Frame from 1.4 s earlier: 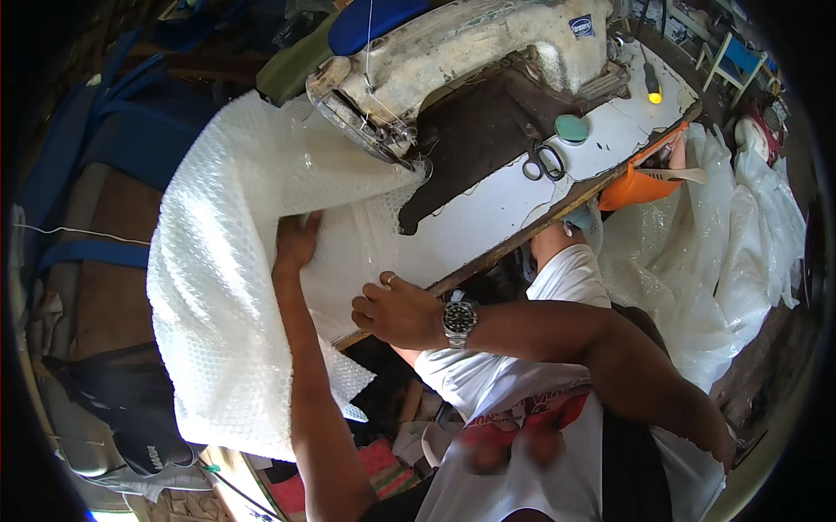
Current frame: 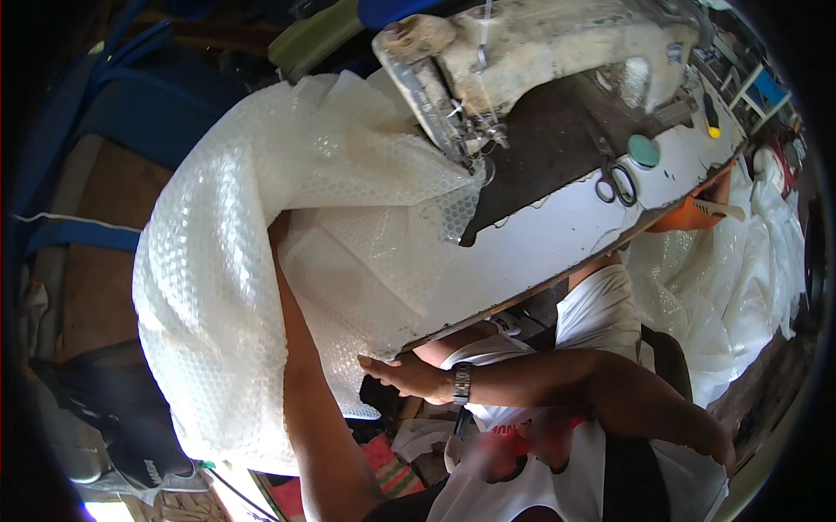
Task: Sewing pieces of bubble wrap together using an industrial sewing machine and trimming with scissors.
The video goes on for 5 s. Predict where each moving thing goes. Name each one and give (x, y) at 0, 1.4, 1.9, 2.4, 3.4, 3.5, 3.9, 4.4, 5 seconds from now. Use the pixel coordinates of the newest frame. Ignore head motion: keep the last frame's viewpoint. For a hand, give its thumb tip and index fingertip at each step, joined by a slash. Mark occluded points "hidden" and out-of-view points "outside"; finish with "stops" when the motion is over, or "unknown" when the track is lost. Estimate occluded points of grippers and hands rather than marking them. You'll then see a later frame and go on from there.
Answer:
large translucent bubble wrap sheet: (268, 248) (381, 401) (398, 361) (372, 326) (364, 331) (357, 321) (379, 317) (377, 324) (364, 310)
left hand: (323, 221)/(321, 207) outside/(562, 504) (359, 364)/(311, 350) (216, 181)/(209, 187) (481, 277)/(461, 248) (501, 321)/(486, 293) (491, 333)/(492, 317) (511, 335)/(505, 323) (507, 334)/(501, 323)
right hand: (359, 363)/(371, 379) (567, 307)/(523, 340) (562, 368)/(550, 365) (522, 416)/(524, 398) (465, 379)/(454, 347) (463, 387)/(454, 364) (514, 383)/(498, 373) (535, 357)/(542, 347) (514, 225)/(482, 210)

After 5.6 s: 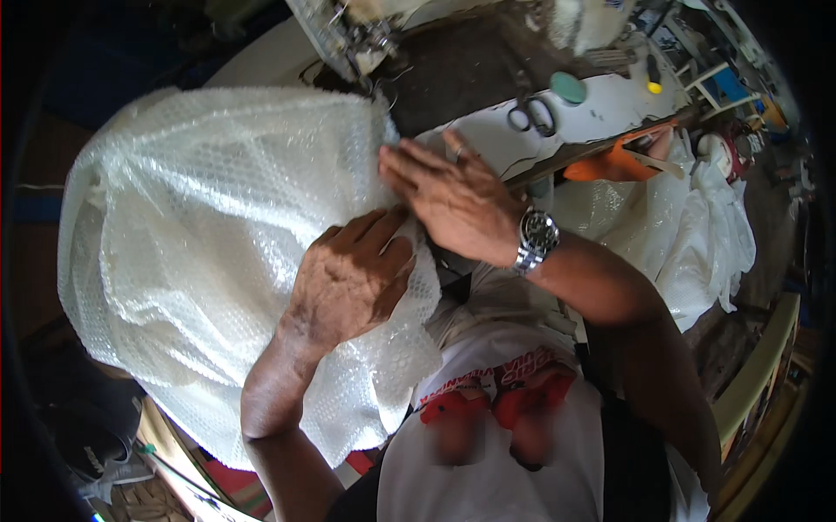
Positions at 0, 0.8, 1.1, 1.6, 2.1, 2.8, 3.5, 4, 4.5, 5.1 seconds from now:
large translucent bubble wrap sheet: (248, 248) (232, 259) (236, 260) (234, 278) (232, 259) (235, 251) (235, 242) (231, 241) (235, 212) (237, 246)
left hand: (402, 268)/(394, 255) (408, 272)/(404, 255) (406, 270)/(401, 252) (422, 232)/(403, 210) (364, 138)/(360, 108) (357, 121)/(353, 92) (350, 76)/(342, 63) (327, 79)/(331, 67) (334, 48)/(339, 31) (325, 104)/(324, 91)
right hand: (423, 198)/(389, 165) (468, 139)/(453, 102) (391, 149)/(381, 127) (435, 245)/(408, 213) (443, 206)/(434, 196) (432, 182)/(428, 175) (433, 174)/(413, 164) (420, 158)/(404, 151) (410, 137)/(395, 128) (438, 143)/(420, 121)

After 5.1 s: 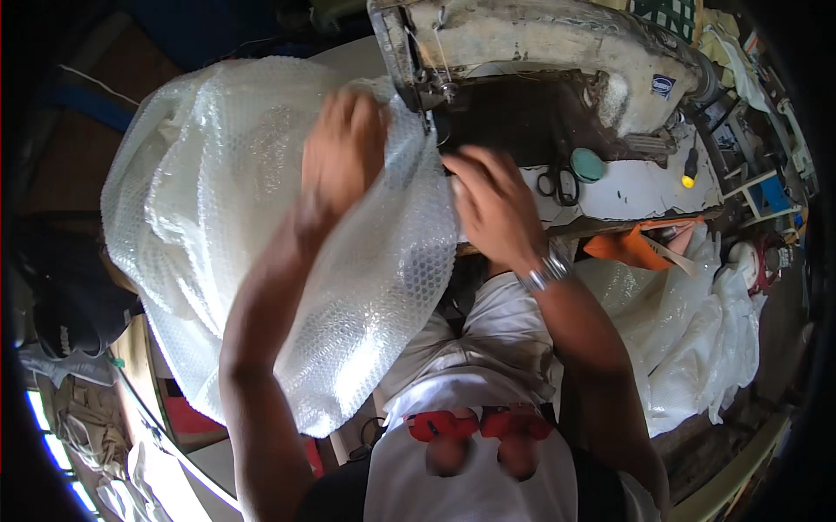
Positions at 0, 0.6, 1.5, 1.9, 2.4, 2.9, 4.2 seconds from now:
large translucent bubble wrap sheet: (272, 224) (249, 259) (280, 256) (290, 247) (294, 255) (310, 237) (285, 243)
left hand: (378, 134)/(380, 123) (323, 364)/(280, 340) (266, 183)/(261, 170) (228, 195)/(223, 176) (361, 394)/(362, 375) (396, 388)/(406, 366) (404, 373)/(406, 352)
right hand: (462, 193)/(451, 170) (336, 384)/(331, 354) (399, 428)/(367, 410) (450, 387)/(441, 369) (430, 318)/(443, 326) (480, 303)/(482, 298) (434, 228)/(427, 191)

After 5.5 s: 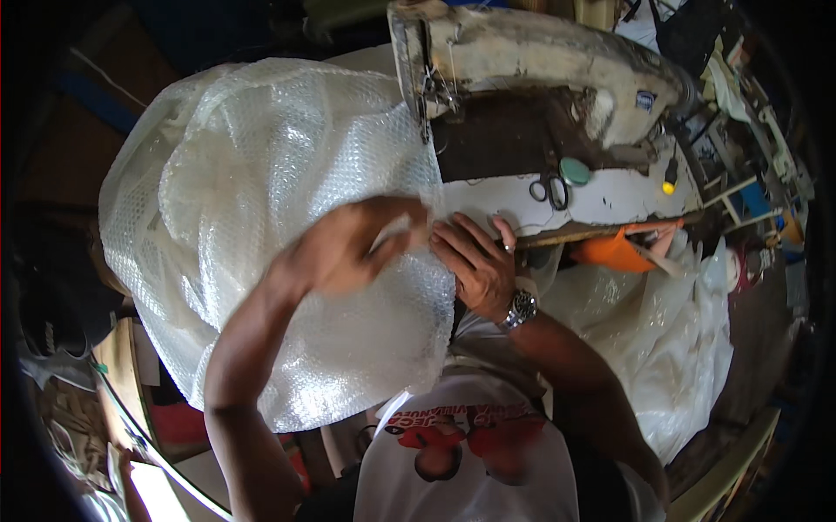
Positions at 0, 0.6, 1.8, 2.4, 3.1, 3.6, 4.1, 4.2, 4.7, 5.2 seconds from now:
large translucent bubble wrap sheet: (274, 228) (267, 218) (279, 186) (264, 186) (285, 197) (268, 198) (288, 226) (295, 210) (305, 221) (298, 220)
left hand: (413, 236)/(420, 222) (401, 120)/(404, 96) (392, 92)/(401, 79) (381, 66)/(385, 58) (305, 156)/(282, 124) (218, 232)/(199, 222) (221, 177)/(204, 158) (315, 172)/(286, 130) (363, 298)/(361, 282) (402, 357)/(415, 331)
right hand: (453, 259)/(436, 242) (449, 261)/(430, 247) (450, 219)/(429, 209) (441, 177)/(419, 158) (477, 223)/(458, 205) (394, 306)/(385, 284) (422, 351)/(417, 341) (415, 352)/(410, 342) (424, 360)/(434, 348) (426, 344)/(436, 345)

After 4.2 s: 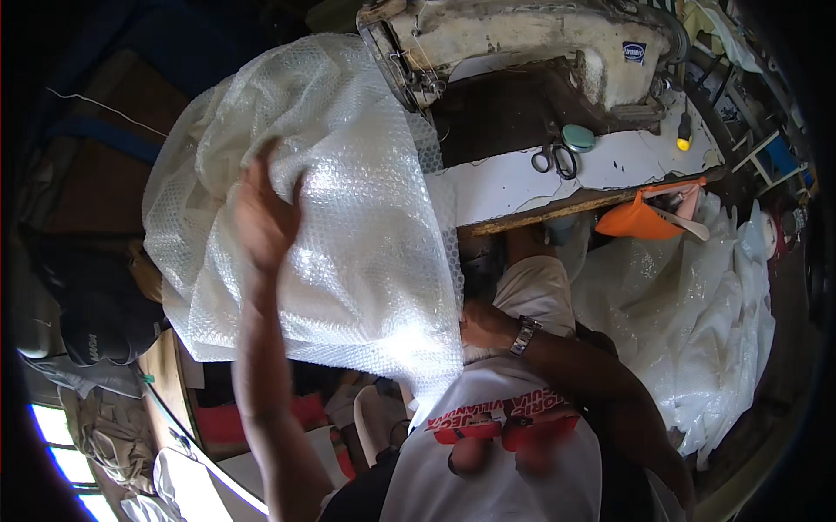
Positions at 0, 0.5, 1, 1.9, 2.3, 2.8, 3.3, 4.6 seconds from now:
large translucent bubble wrap sheet: (313, 215) (313, 220) (309, 221) (294, 228) (300, 223) (297, 220) (294, 211) (301, 214)
left hand: (314, 173)/(281, 140) (373, 286)/(368, 270) (415, 341)/(424, 314) (434, 323)/(437, 305) (433, 303)/(435, 288) (433, 305)/(437, 284) (436, 304)/(440, 284) (439, 302)/(445, 275)
right hand: (443, 342)/(438, 333) (448, 348)/(459, 335) (448, 331)/(461, 332) (392, 92)/(416, 144) (384, 132)/(408, 165) (418, 175)/(422, 151) (419, 205)/(427, 174) (551, 152)/(563, 132)

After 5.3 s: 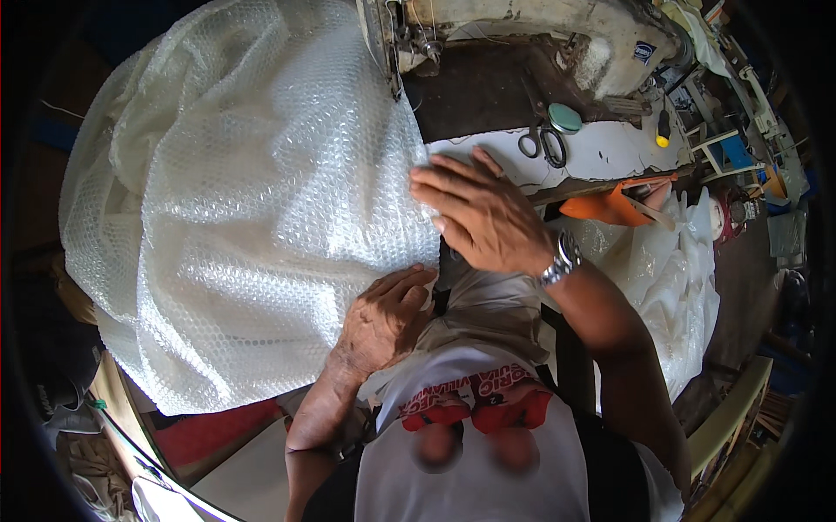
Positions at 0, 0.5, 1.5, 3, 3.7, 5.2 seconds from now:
large translucent bubble wrap sheet: (248, 215) (260, 213) (240, 183) (236, 154) (257, 188) (274, 205)
left hand: (423, 307)/(427, 284) (413, 271)/(422, 252) (375, 65)/(383, 48) (353, 18)/(347, 7) (221, 197)/(189, 180) (438, 317)/(428, 312)
right hand: (441, 217)/(421, 187) (451, 237)/(422, 208) (444, 221)/(420, 209) (427, 136)/(407, 117) (461, 273)/(452, 239) (458, 299)/(465, 295)

